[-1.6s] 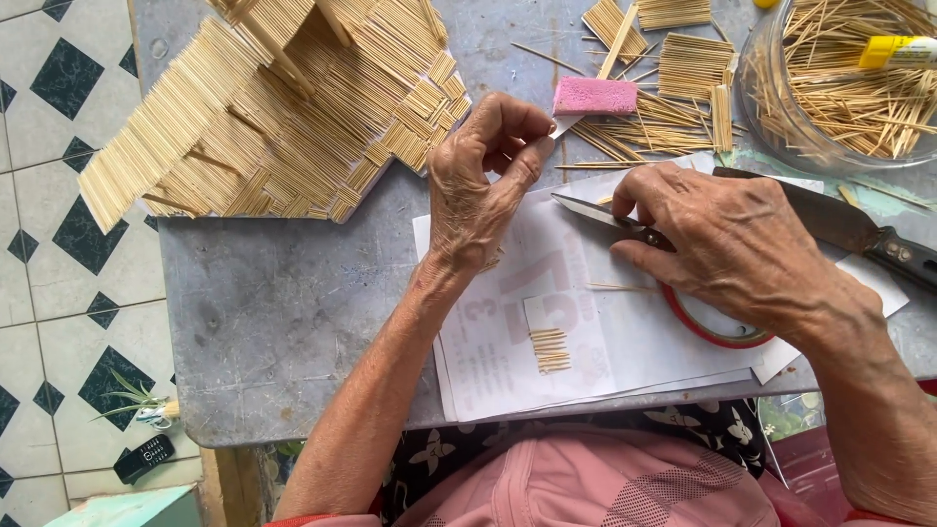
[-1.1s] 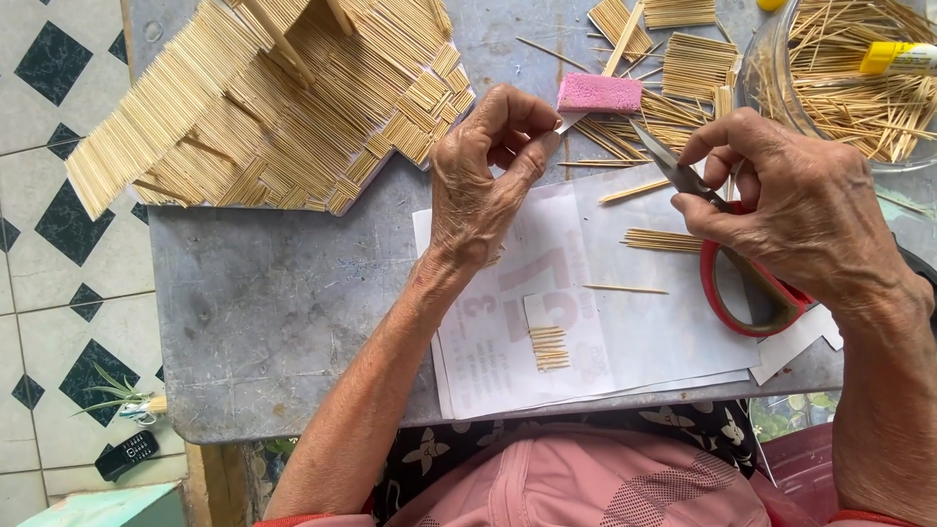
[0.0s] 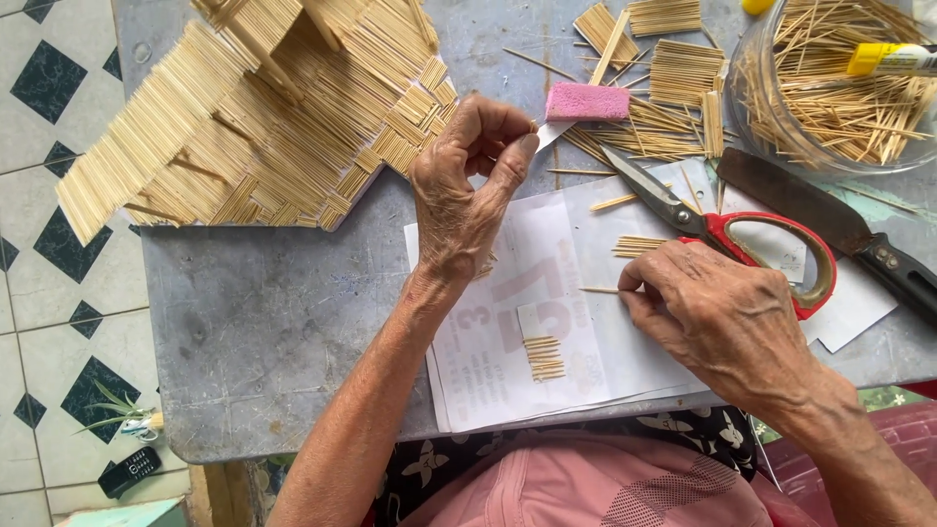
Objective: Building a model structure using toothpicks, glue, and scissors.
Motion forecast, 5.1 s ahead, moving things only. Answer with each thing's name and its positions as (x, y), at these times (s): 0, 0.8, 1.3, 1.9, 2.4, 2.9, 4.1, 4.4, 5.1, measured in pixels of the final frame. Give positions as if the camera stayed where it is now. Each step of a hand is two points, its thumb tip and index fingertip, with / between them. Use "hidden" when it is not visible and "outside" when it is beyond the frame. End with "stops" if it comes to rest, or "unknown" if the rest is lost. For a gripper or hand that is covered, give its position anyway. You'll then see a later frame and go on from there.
pink foam block: (587, 102) (587, 102) (629, 50) (660, 48) (660, 48) (641, 63) (593, 108) stops
long white paper strip: (550, 133) (550, 133) (550, 133) (550, 133) (530, 121) stops
tiny toothpick piece: (534, 127) (506, 110) (488, 103) (474, 100) (475, 99) (477, 96) (481, 99) (492, 102) (511, 115)
small square toothpick panel: (606, 35) (606, 35) (606, 35) (606, 35) (606, 35) (606, 35) (663, 13) (671, 19) (690, 33)
left hand: (534, 138)/(529, 143) (505, 122)/(498, 121) (489, 117)/(482, 115) (478, 110)/(470, 111) (477, 110)/(469, 108) (480, 111)/(473, 109) (481, 111)/(477, 112) (493, 115)/(486, 114) (508, 125)/(506, 122)
right hand: (636, 284)/(638, 289) (620, 130)/(634, 84) (639, 75)/(652, 41) (572, 195)/(515, 170) (579, 128)/(558, 95) (624, 88)/(636, 60) (660, 16)/(659, 6) (596, 55)/(605, 48) (542, 93)/(528, 48)

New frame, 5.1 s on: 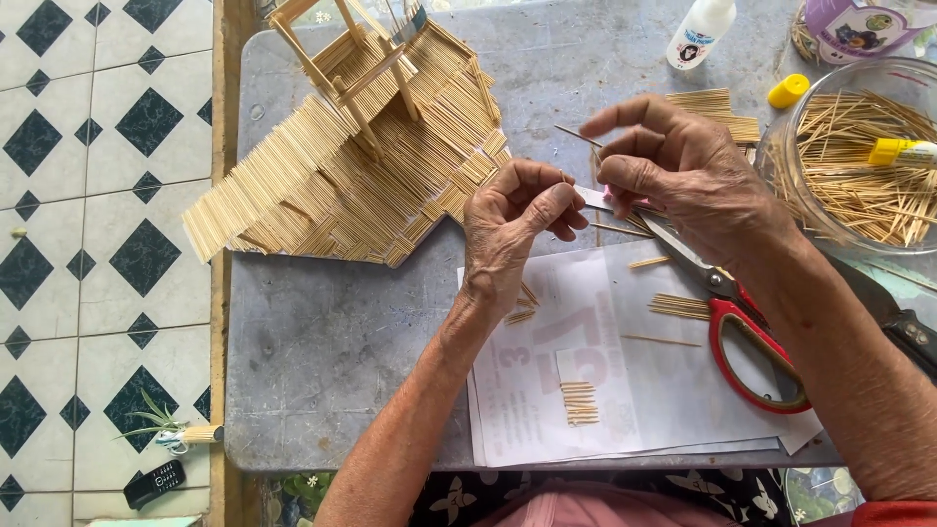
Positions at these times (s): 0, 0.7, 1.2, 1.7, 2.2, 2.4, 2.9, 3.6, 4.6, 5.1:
tiny toothpick piece: (571, 183) (580, 184) (581, 187) (584, 195) (589, 186) (595, 185) (594, 205) (578, 186) (598, 225) (594, 205)
left hand: (568, 191)/(565, 188) (572, 191)/(575, 191) (578, 199)/(578, 199) (581, 206)/(581, 204) (588, 199)/(586, 177) (593, 203)/(589, 187) (597, 213)/(592, 213) (573, 196)/(574, 202) (593, 238)/(590, 243) (595, 220)/(589, 227)
right hand: (599, 167)/(588, 131) (584, 181)/(587, 172) (583, 185)/(589, 178) (591, 192)/(596, 187) (602, 181)/(603, 195) (603, 181)/(607, 185) (594, 206)/(602, 194) (583, 201)/(582, 176) (606, 216)/(598, 217) (597, 201)/(595, 197)

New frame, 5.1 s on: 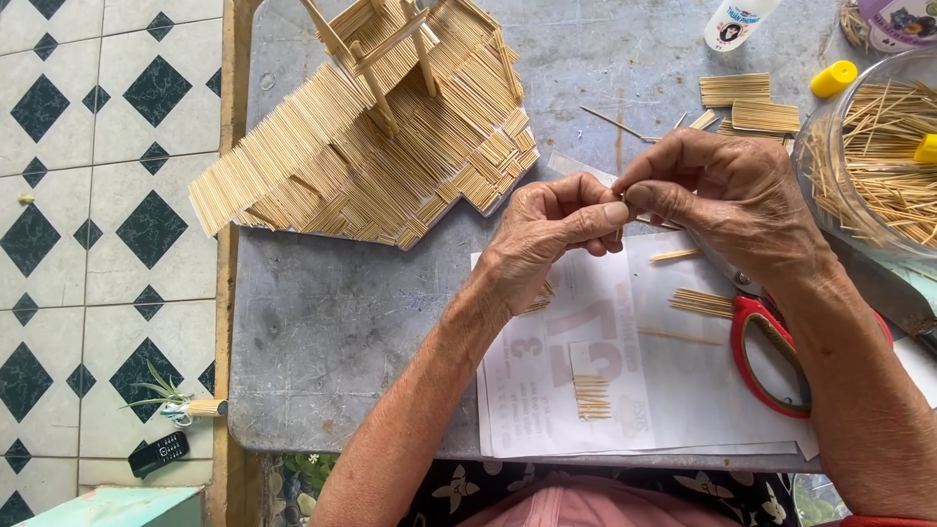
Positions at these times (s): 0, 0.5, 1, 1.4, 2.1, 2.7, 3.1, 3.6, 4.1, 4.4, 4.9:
tiny toothpick piece: (622, 198) (598, 174) (595, 170) (591, 172) (598, 173) (613, 191) stops
left hand: (623, 214)/(616, 220) (598, 188)/(596, 197) (590, 183)/(591, 191) (589, 181)/(592, 188) (600, 182)/(600, 193) (611, 199)/(607, 207) stops
right hand: (625, 193)/(623, 188) (601, 226)/(608, 167) (597, 209)/(600, 167) (593, 206)/(602, 178) (607, 204)/(612, 172) (618, 200)/(608, 182) (617, 192)/(619, 191) (621, 189)/(624, 194) (696, 170)/(703, 158) (796, 219)/(808, 197) (783, 373)/(804, 299)

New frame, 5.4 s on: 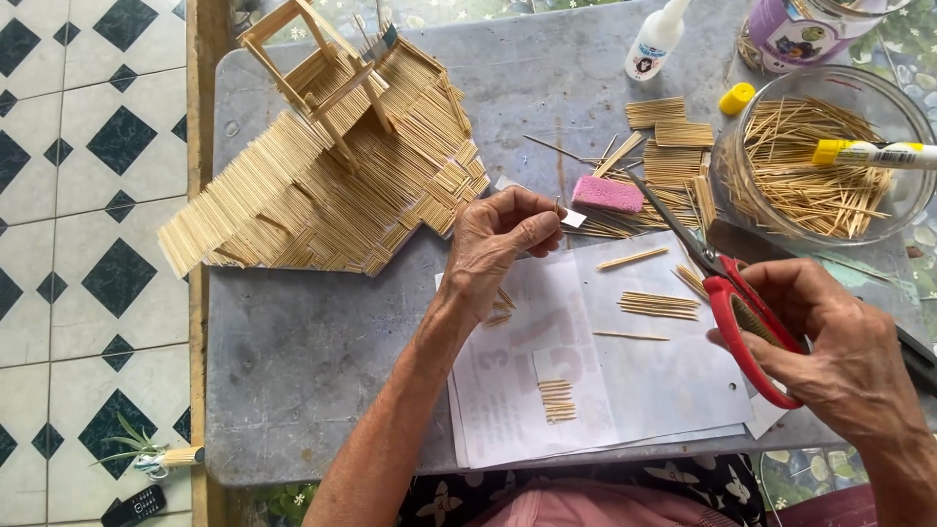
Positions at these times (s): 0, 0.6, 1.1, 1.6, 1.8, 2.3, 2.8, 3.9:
red-handled scissors: (719, 278) (646, 265) (639, 278) (640, 283) (638, 282) (634, 272) (653, 296) (650, 297)
pink foam block: (608, 195) (608, 195) (608, 195) (608, 195) (608, 195) (608, 195) (608, 195) (598, 175)
tiny toothpick piece: (559, 211) (565, 226) (568, 233) (572, 234) (572, 232) (572, 239) (543, 194) (552, 204)
left hand: (557, 217)/(560, 217) (566, 235)/(574, 228) (570, 241)/(573, 238) (574, 244)/(576, 244) (575, 240)/(573, 242) (577, 247)/(577, 244) (538, 199)/(538, 196) (545, 209)/(549, 201)
right hand: (717, 349)/(735, 288) (634, 334)/(669, 253) (634, 314)/(659, 278) (638, 319)/(666, 286) (635, 318)/(663, 283) (619, 309)/(657, 268) (662, 322)/(671, 282) (605, 193)/(600, 160)

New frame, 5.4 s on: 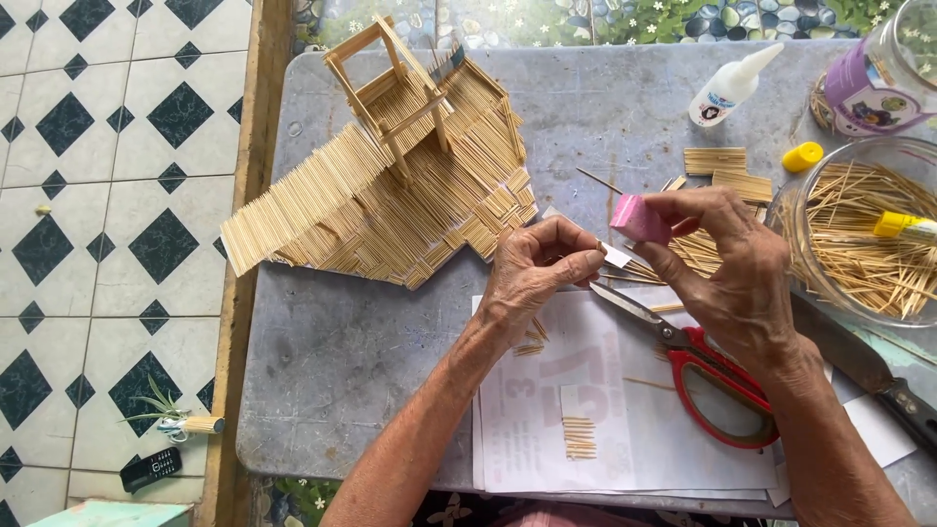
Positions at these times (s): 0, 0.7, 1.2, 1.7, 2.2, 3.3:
right hand: (640, 243)/(652, 208) (630, 251)/(640, 215) (612, 265)/(620, 207) (604, 256)/(605, 237) (599, 267)/(601, 237) (600, 263)/(600, 232)

